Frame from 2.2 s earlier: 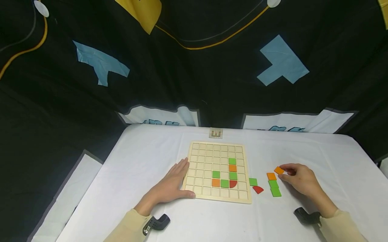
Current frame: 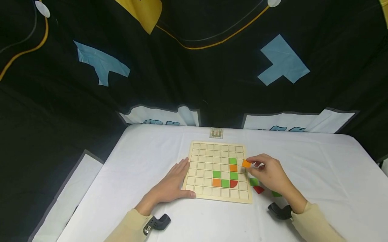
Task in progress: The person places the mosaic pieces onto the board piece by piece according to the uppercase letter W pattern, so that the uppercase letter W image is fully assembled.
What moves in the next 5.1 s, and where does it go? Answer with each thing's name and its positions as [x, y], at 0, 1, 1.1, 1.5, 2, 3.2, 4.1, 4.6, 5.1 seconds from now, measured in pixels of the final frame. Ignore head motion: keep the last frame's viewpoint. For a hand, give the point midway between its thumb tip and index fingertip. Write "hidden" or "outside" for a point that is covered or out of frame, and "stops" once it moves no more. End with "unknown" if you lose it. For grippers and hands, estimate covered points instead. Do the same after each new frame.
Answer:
orange square tile: [246, 164] [225, 165] [223, 165] [220, 165] [219, 166] stops
right hand: [243, 165] [220, 166] [219, 166] [216, 165] [214, 165] [212, 165] [234, 167] [255, 174] [267, 186]

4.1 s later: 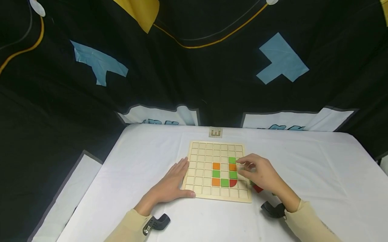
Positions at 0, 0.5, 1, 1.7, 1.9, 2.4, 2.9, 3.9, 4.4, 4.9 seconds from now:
green square tile: [277, 191] [277, 191] [277, 191] [276, 192] [276, 192] [276, 193] [276, 192] [272, 188] [257, 186] [241, 184]
right hand: [233, 167] [254, 173] [266, 185] [271, 191] [271, 192] [271, 192] [271, 193] [267, 188] [252, 187] [236, 185]

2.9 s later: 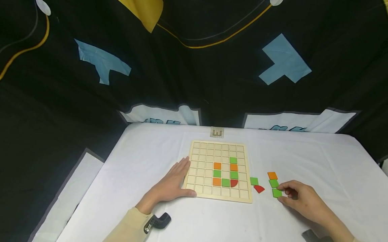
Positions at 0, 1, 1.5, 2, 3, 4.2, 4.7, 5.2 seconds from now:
green square tile: [277, 193] [273, 188] [258, 186] [242, 184] [219, 181] [210, 179] stops
right hand: [272, 194] [268, 189] [253, 187] [237, 185] [215, 181] [204, 180] stops

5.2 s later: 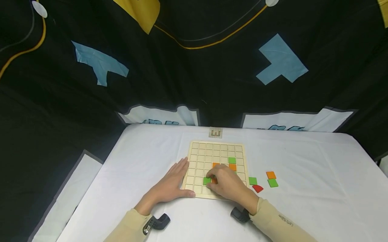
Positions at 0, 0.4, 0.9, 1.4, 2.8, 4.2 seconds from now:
right hand: [202, 181] [203, 181] [217, 174] [238, 174] [248, 192] [249, 192]

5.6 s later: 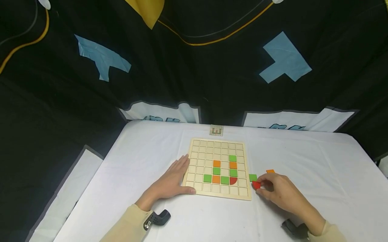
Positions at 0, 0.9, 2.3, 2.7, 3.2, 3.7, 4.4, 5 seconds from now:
red quarter-circle tile: [256, 185] [233, 176] [203, 177] [201, 178] stops
right hand: [251, 187] [227, 178] [199, 178] stops

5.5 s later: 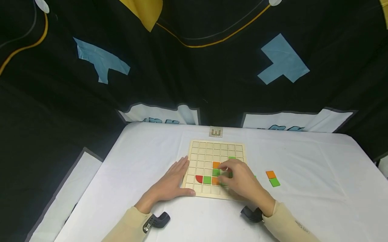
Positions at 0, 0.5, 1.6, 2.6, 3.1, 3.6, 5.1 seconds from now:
green square tile: hidden hidden [253, 179] [253, 178] [251, 175] [245, 172] [209, 173]
right hand: [213, 174] [231, 171] [247, 177] [248, 178] [247, 175] [240, 173] [204, 173]

